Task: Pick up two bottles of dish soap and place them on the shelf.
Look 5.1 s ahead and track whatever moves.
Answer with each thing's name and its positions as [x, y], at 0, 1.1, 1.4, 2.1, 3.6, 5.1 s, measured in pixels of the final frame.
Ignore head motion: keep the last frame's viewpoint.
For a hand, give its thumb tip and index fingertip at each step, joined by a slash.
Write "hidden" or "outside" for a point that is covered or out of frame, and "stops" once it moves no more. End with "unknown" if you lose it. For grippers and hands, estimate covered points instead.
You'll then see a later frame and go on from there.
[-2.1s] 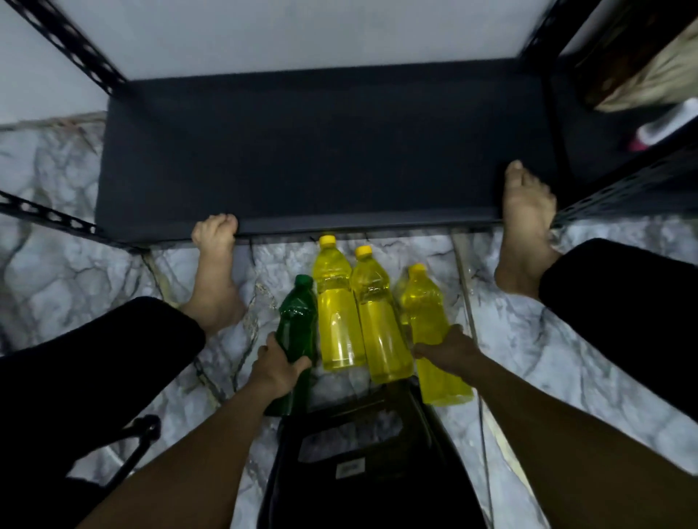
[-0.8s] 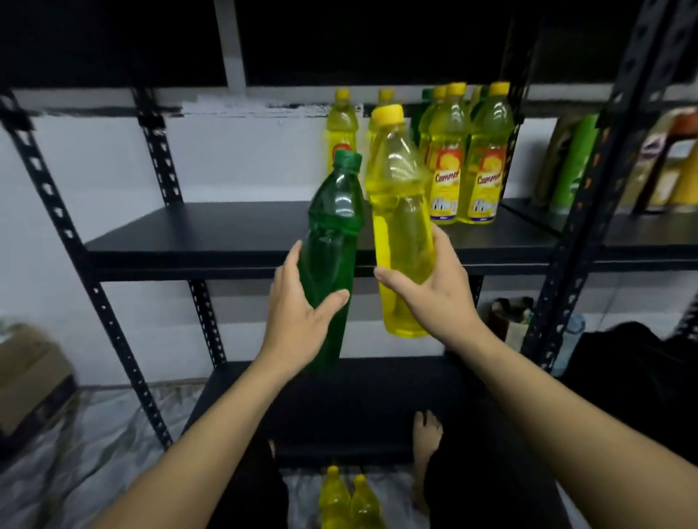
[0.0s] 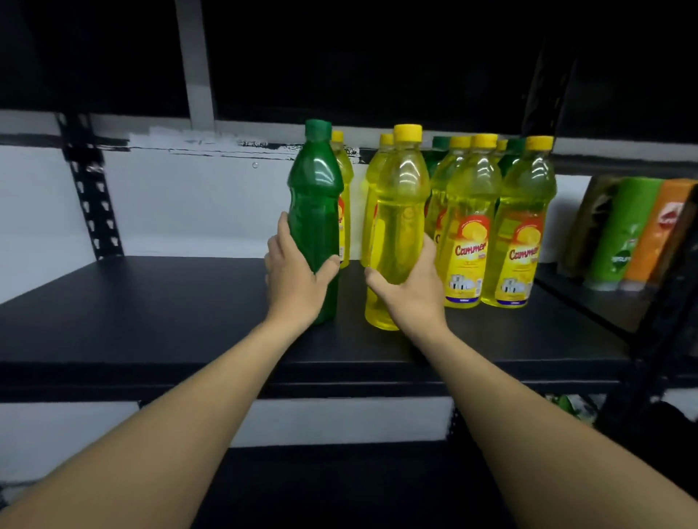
green dish soap bottle: [315, 224] [330, 216] [333, 217] [336, 214] stops
yellow dish soap bottle: [397, 227] [385, 216] [385, 216] [384, 214] [390, 213] [393, 213]
left hand: [336, 256]/[286, 213] [346, 247]/[298, 212] [356, 258]/[318, 232] [341, 252]/[313, 229] [341, 268]/[323, 208] [341, 274]/[323, 212]
right hand: [367, 269]/[418, 230] [367, 253]/[403, 236] [358, 264]/[398, 239] [373, 254]/[404, 232] [378, 272]/[404, 209] [380, 271]/[410, 210]

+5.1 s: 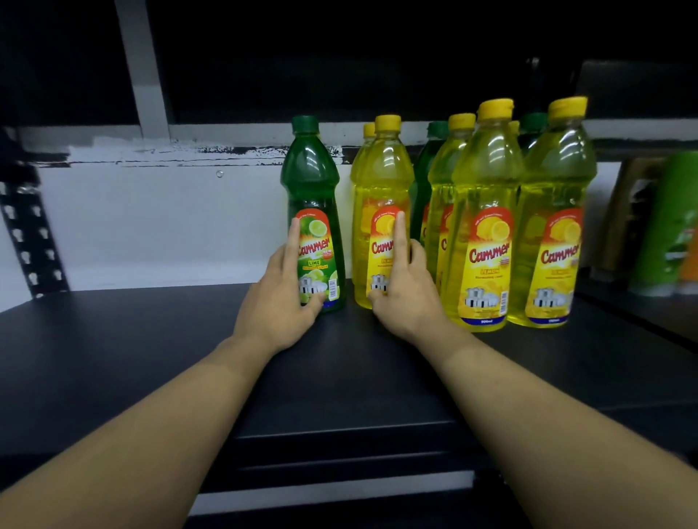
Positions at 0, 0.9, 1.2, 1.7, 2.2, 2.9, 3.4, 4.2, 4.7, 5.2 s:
green dish soap bottle: [313, 216] [328, 250] stops
yellow dish soap bottle: [384, 214] [411, 235] stops
left hand: [324, 296]/[294, 219] outside/[312, 466] outside outside outside outside outside outside outside outside
right hand: [374, 289]/[405, 209] outside/[436, 440] outside outside outside outside outside outside outside outside

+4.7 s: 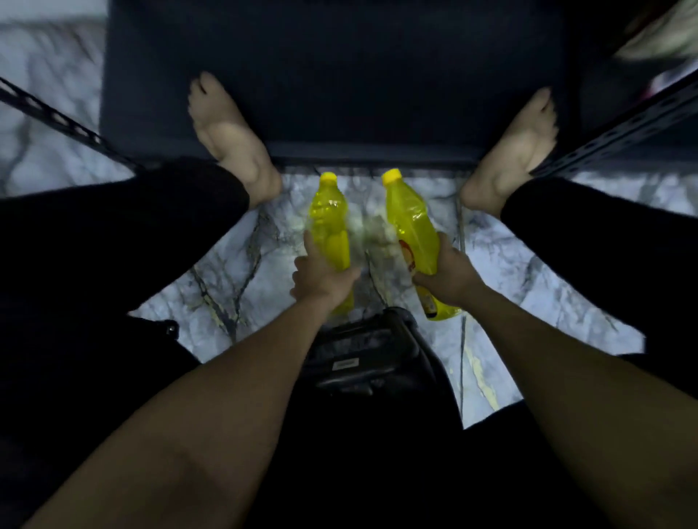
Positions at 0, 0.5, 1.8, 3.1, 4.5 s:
yellow dish soap bottle: [330, 240] [341, 142] hidden hidden hidden
yellow dish soap bottle: [418, 243] [475, 178] hidden hidden hidden
left hand: [362, 265]/[304, 228] [365, 251]/[268, 103] unknown
right hand: [414, 276]/[435, 238] [445, 233]/[498, 137] unknown

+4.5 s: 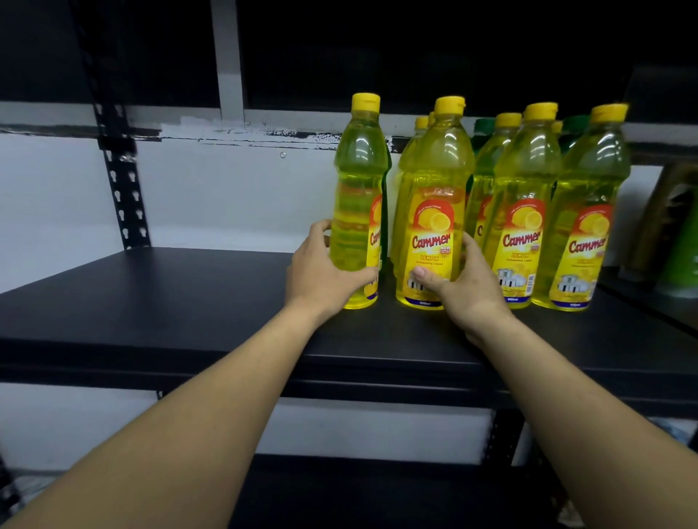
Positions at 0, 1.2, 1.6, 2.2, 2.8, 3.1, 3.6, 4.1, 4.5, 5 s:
yellow dish soap bottle: [359, 203] [368, 201] [369, 200] [374, 198] [363, 203] [297, 202] [152, 200] [111, 191] [128, 187] [148, 182]
yellow dish soap bottle: [435, 205] [440, 204] [440, 204] [441, 203] [434, 207] [398, 209] [273, 206] [221, 197] [215, 191] [227, 184]
left hand: [378, 264]/[337, 222] [376, 259]/[319, 209] [376, 258]/[336, 204] [397, 245]/[337, 200] [388, 259]/[334, 204] [327, 267]/[267, 204] [199, 273]/[132, 206] [149, 256]/[103, 210] [159, 242]/[123, 210] [174, 229]/[144, 203]
right hand: [410, 269]/[458, 231] [426, 260]/[473, 224] [423, 259]/[473, 222] [421, 247]/[476, 213] [415, 255]/[462, 219] [382, 265]/[422, 218] [249, 270]/[302, 218] [196, 257]/[245, 217] [193, 244]/[243, 209] [211, 235]/[251, 204]

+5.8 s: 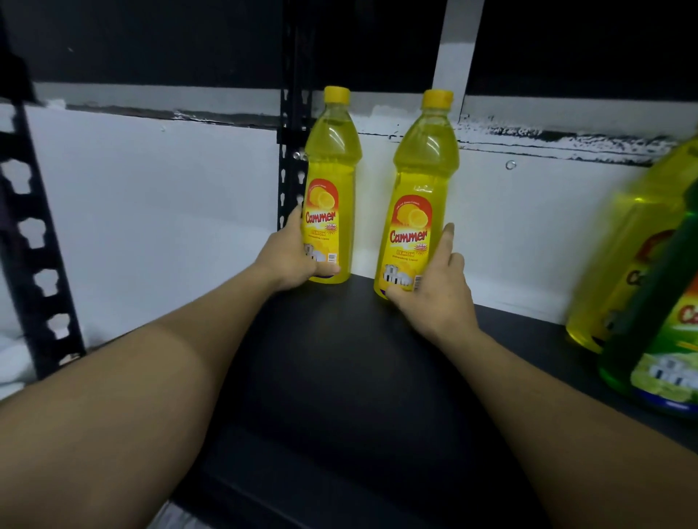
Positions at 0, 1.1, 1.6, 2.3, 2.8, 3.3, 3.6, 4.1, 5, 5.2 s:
green dish soap bottle: [665, 322] [665, 322] [665, 322] outside outside [620, 246] [563, 234] [545, 221] stops
left hand: [342, 268]/[320, 212] [355, 282]/[321, 240] [584, 325]/[547, 250] outside/[658, 267] outside/[655, 276] [648, 350]/[583, 268] [580, 319]/[535, 259] [560, 299]/[521, 252] outside outside
right hand: [385, 287]/[451, 222] [437, 305]/[476, 258] outside outside outside outside outside outside outside outside

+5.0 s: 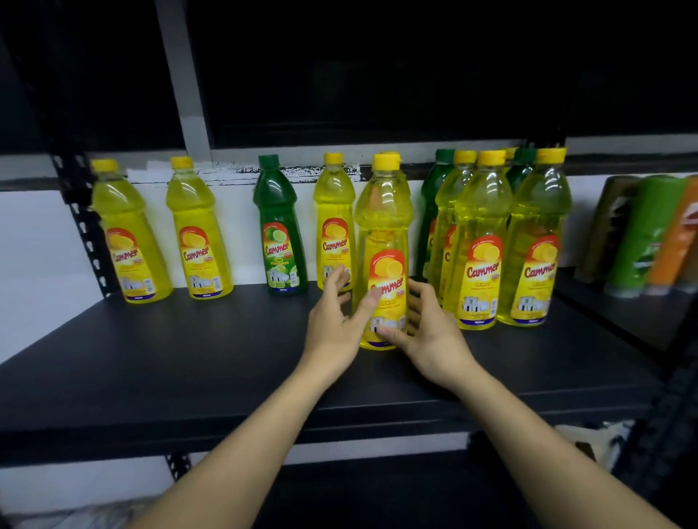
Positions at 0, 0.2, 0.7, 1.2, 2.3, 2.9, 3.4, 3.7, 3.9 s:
yellow dish soap bottle: [383, 253] [380, 254] [380, 251] [380, 251] [228, 263] [150, 267] [107, 257] [115, 251] [120, 247]
yellow dish soap bottle: [480, 241] [480, 241] [480, 238] [478, 240] [436, 244] [284, 259] [200, 252] [191, 246] [186, 244]
left hand: [377, 291]/[344, 262] [386, 301]/[355, 274] [394, 319]/[357, 274] [393, 317]/[356, 275] [240, 342]/[211, 292] [154, 336]/[114, 292] [109, 314]/[80, 284] [114, 302]/[95, 275] [119, 295]/[102, 268]
right hand: [376, 330]/[402, 282] [402, 329]/[412, 300] [459, 281]/[516, 253] [457, 288]/[508, 261] [413, 303]/[458, 274] [253, 329]/[302, 274] [169, 317]/[218, 272] [160, 303]/[209, 270] [151, 300]/[210, 271]

